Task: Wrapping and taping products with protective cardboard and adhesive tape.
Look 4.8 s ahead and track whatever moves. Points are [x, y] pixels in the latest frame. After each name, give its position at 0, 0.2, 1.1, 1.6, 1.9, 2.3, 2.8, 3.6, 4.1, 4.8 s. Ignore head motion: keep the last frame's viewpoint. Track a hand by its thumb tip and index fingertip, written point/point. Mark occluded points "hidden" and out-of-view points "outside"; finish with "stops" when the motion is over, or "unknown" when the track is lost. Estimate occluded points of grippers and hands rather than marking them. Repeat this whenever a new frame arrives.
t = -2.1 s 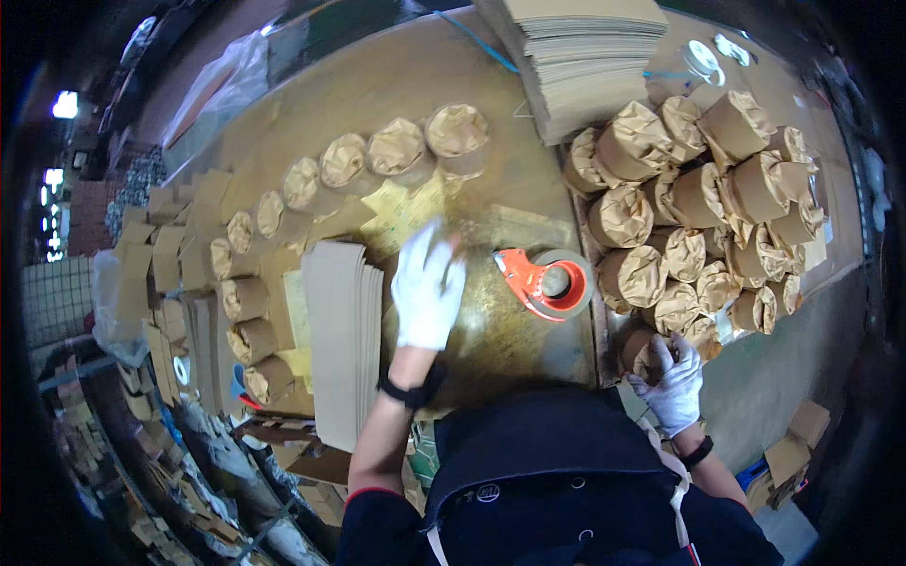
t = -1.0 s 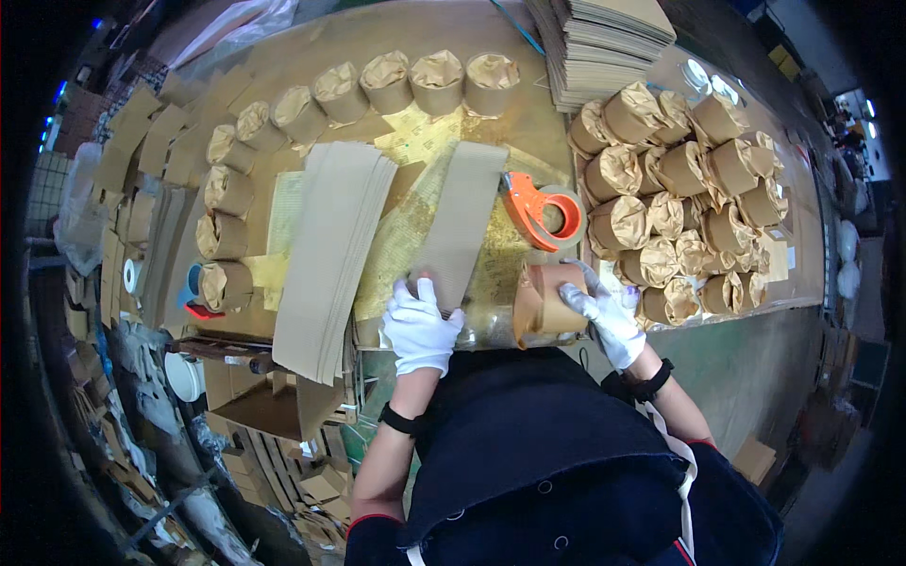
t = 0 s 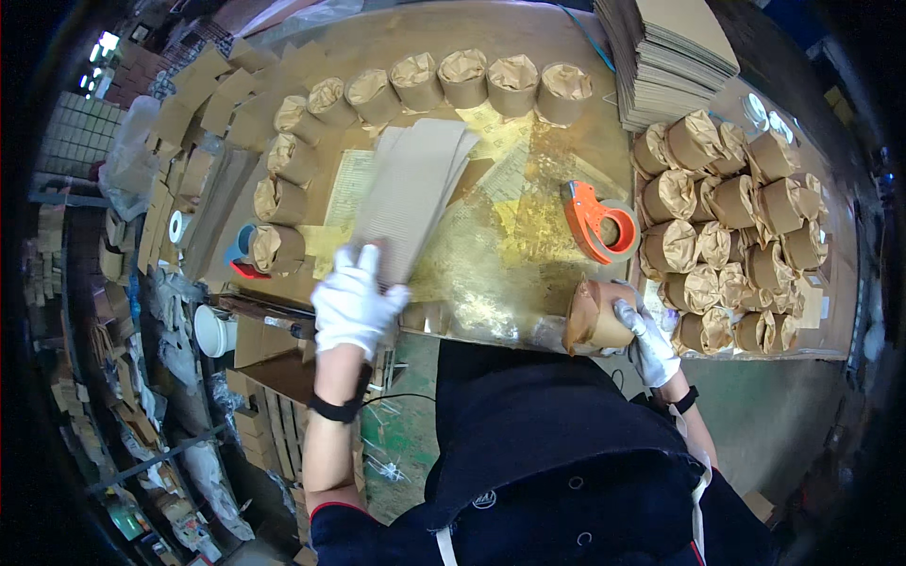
orange tape dispenser: [603, 224] [603, 224] [603, 224] [603, 224] [603, 224] [600, 217] [538, 279] [620, 292] [633, 294] [634, 292]
paper-wrapped cylindrical product: [600, 317] [590, 307] [506, 252] [517, 274] [522, 279] [543, 277] [507, 254] [487, 306] [615, 116] [613, 109]
corrugated cardboard strip: [403, 205] [497, 237] [504, 246] [517, 274] [522, 282] [546, 282] [503, 258] [484, 312] [607, 128] [608, 122]
corrugated cardboard strip: hidden hidden [399, 225] [399, 225] [399, 225] [399, 225] [399, 225] [399, 225] [399, 225] [406, 207]
left hand: [411, 292]/[382, 247] [530, 317]/[505, 289] [480, 248]/[464, 223] [501, 271]/[499, 243] [525, 307]/[497, 249] [543, 310]/[524, 247] [509, 295]/[496, 229] [491, 331]/[498, 282] [617, 148]/[627, 100] [453, 250]/[452, 219]
right hand: [623, 305]/[617, 286] [610, 291]/[603, 276] [506, 223]/[504, 221] [504, 239]/[524, 239] [531, 268]/[545, 275] [582, 250]/[609, 241] [549, 286]/[557, 298] [607, 324]/[626, 310] [649, 299]/[653, 289] [681, 144]/[701, 111]

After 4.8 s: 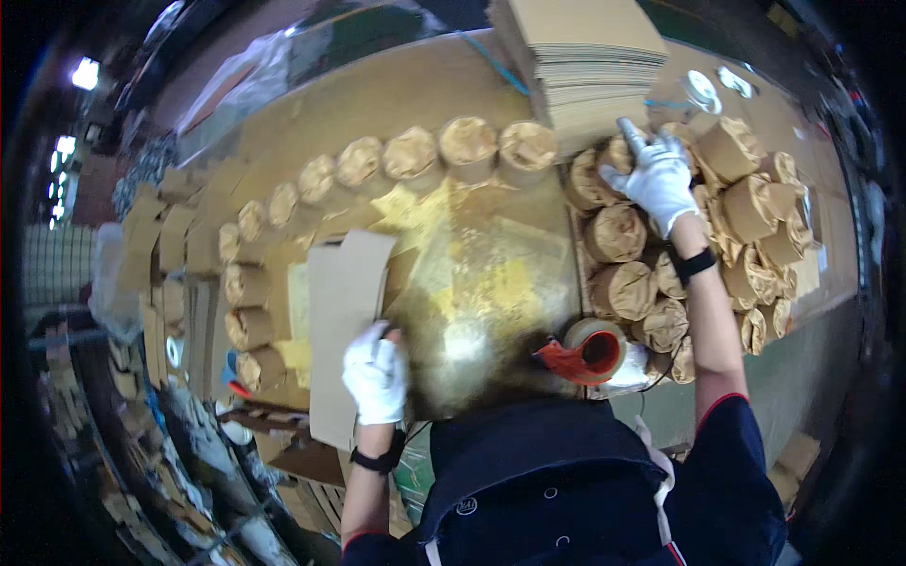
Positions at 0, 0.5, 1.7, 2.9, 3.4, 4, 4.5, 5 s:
orange tape dispenser: [585, 354] [585, 354] [585, 354] [572, 362] [559, 385] [553, 367] [471, 299] [455, 306]
paper-wrapped cylindrical product: [628, 154] [639, 183] [464, 326] [491, 360] [425, 332] [476, 339] [457, 349] [422, 392]
corrugated cardboard strip: [347, 325] [350, 319] [464, 328] [494, 365] [428, 332] [479, 342] [459, 350] [453, 380]
left hand: [399, 354]/[388, 331] [367, 403]/[322, 367] [449, 320]/[441, 298] [506, 387]/[473, 335] [435, 346]/[398, 304] [494, 364]/[469, 315] [501, 364]/[475, 329] [407, 320]/[381, 309]
right hand: [611, 170]/[628, 119] [636, 208]/[660, 145] [462, 306]/[467, 290] [586, 370]/[587, 377] [561, 378]/[575, 378] [585, 341]/[554, 332] [500, 282]/[479, 290] [490, 262]/[459, 273]

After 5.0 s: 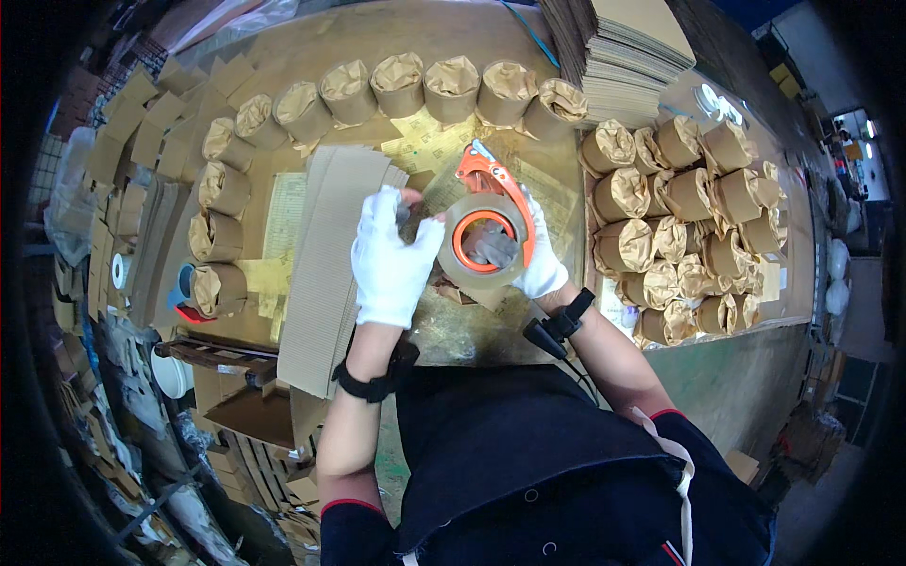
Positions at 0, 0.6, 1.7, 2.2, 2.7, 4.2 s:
orange tape dispenser: [486, 219] [487, 251] [524, 294] [531, 300] [537, 196] [540, 194]
paper-wrapped cylindrical product: [467, 290] [467, 290] [476, 257] [446, 306] [436, 317] [223, 116]
corrugated cardboard strip: [478, 294] hidden [476, 257] [441, 317] [443, 320] [231, 123]
corrugated cardboard strip: [326, 269] [326, 269] [326, 269] [326, 269] [326, 269] [334, 249]
left hand: [439, 219]/[413, 202] [386, 175]/[383, 152] [482, 299]/[477, 230] [456, 338]/[433, 299] [430, 329]/[407, 276] [313, 348]/[279, 306]
right hand: [524, 186]/[488, 193] [510, 197]/[468, 202] [525, 295]/[538, 315] [528, 287]/[550, 320] [518, 223]/[542, 207] [524, 220]/[548, 208]

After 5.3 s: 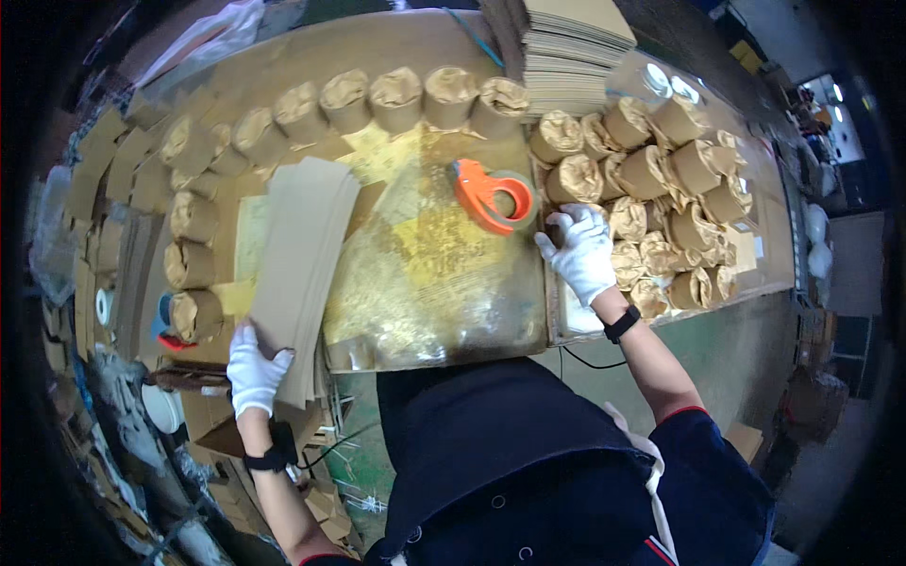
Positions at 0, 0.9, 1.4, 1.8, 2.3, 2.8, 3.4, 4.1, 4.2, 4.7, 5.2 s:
orange tape dispenser: [495, 197] [495, 197] [495, 197] [495, 197] [495, 197] [484, 208] [492, 314] [508, 214] [507, 214] [503, 218] [510, 222]
paper-wrapped cylindrical product: [573, 229] [451, 294] [416, 267] [423, 299] [442, 300] [448, 296] [414, 283] [385, 357] [366, 360] [203, 160] [226, 124]
corrugated cardboard strip: [300, 276] [411, 263] [413, 262] [419, 295] [442, 303] [451, 300] [415, 284] [392, 357] [374, 359] [209, 161] [235, 133]
left hand: [283, 356]/[243, 321] [433, 372]/[447, 353] [399, 264]/[392, 247] [404, 297]/[395, 274] [450, 331]/[415, 274] [459, 325]/[422, 271] [424, 310]/[398, 248] [389, 364]/[362, 314] [365, 368]/[337, 313] [206, 137]/[184, 114] [211, 271]/[201, 253]
right hand: [542, 239]/[554, 219] [452, 285]/[462, 264] [418, 242]/[420, 237] [402, 274]/[416, 241] [453, 287]/[467, 286] [484, 229]/[504, 231] [497, 317]/[505, 321] [500, 250]/[518, 234] [502, 250]/[518, 232] [500, 250]/[517, 231] [505, 259]/[518, 235]

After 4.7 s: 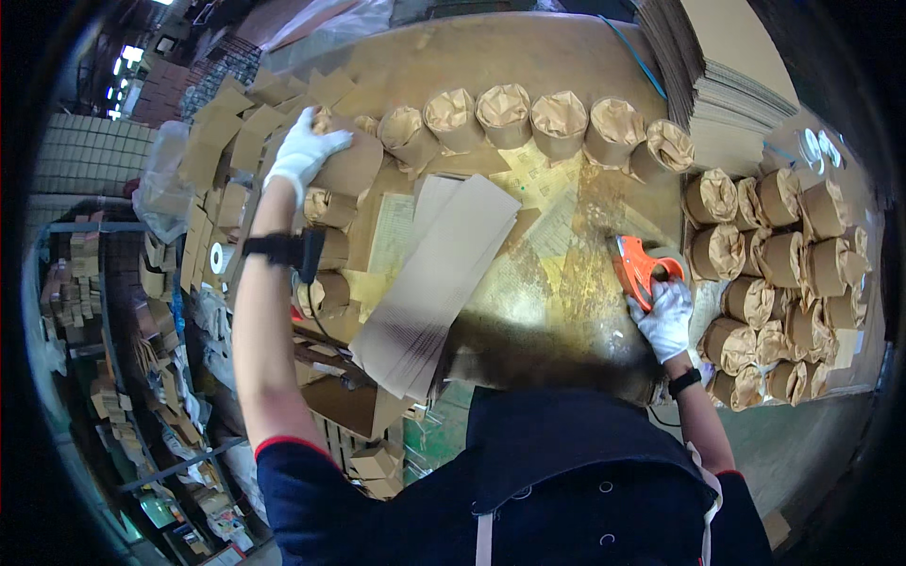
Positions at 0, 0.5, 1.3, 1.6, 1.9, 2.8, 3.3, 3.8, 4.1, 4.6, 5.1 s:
paper-wrapped cylindrical product: [344, 156] [370, 121] stops
paper-wrapped cylindrical product: [729, 344] [729, 344] [729, 344] [729, 344] [729, 344] [713, 347] [551, 344] [542, 311] [542, 329] [557, 335] [575, 336]
corrugated cardboard strip: [351, 163] [380, 130] stops
corrugated cardboard strip: [436, 280] [436, 280] [436, 280] [436, 280] [443, 266] [553, 310] [542, 289] [539, 303] [538, 323] [556, 335] [576, 338]
left hand: [348, 135]/[321, 106] [345, 261]/[336, 241] [300, 412]/[278, 370] [390, 381]/[373, 349] [412, 335]/[384, 296] [542, 390]/[557, 382] [544, 388]/[541, 378] [521, 307]/[502, 284] [528, 321]/[519, 294] [555, 360]/[537, 301] [572, 362]/[552, 304]
right hand: [634, 297]/[654, 282] [636, 305]/[654, 285] [636, 291]/[656, 279] [637, 293]/[656, 279] [652, 329]/[665, 313] [704, 366]/[738, 323] [549, 337]/[577, 313] [543, 289]/[548, 271] [528, 308]/[543, 275] [568, 327]/[588, 327] [629, 292]/[658, 292]

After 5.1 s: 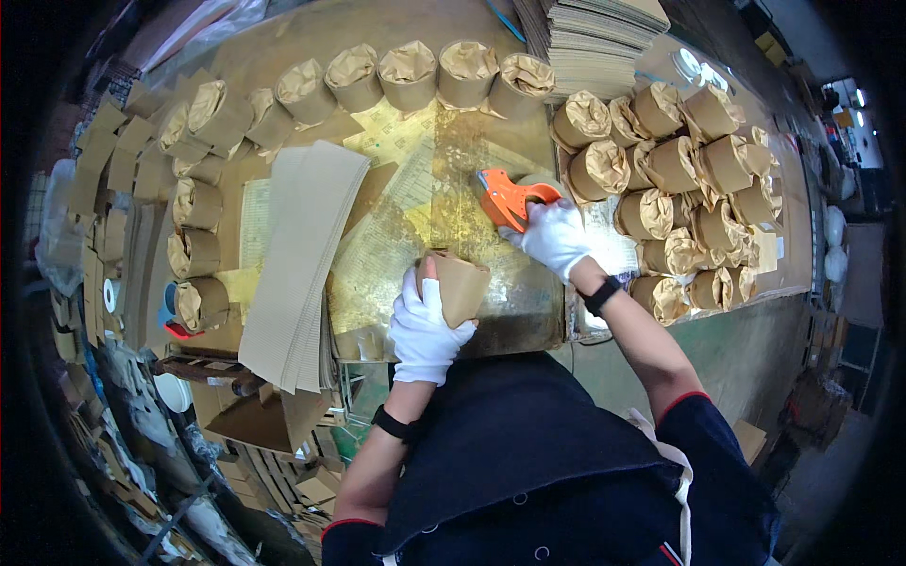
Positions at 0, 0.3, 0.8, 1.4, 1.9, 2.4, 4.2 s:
orange tape dispenser: [515, 200] [494, 302] [515, 294] [490, 245] [421, 264] [431, 276] [442, 266]
paper-wrapped cylindrical product: [456, 287] [429, 283] [409, 255] [435, 270] hidden hidden hidden
corrugated cardboard strip: [460, 291] [429, 285] [412, 257] [436, 269] hidden hidden hidden
left hand: [463, 318]/[422, 259] [445, 315]/[412, 252] [420, 285]/[393, 232] [471, 297]/[448, 252] [462, 300]/[438, 259] [363, 256]/[379, 247] [471, 303]/[443, 262]
right hand: [504, 230]/[537, 225] [507, 295]/[511, 301] [538, 271]/[513, 266] [503, 253]/[493, 227] [462, 248]/[471, 267] [471, 263]/[486, 279] [463, 279]/[467, 271]

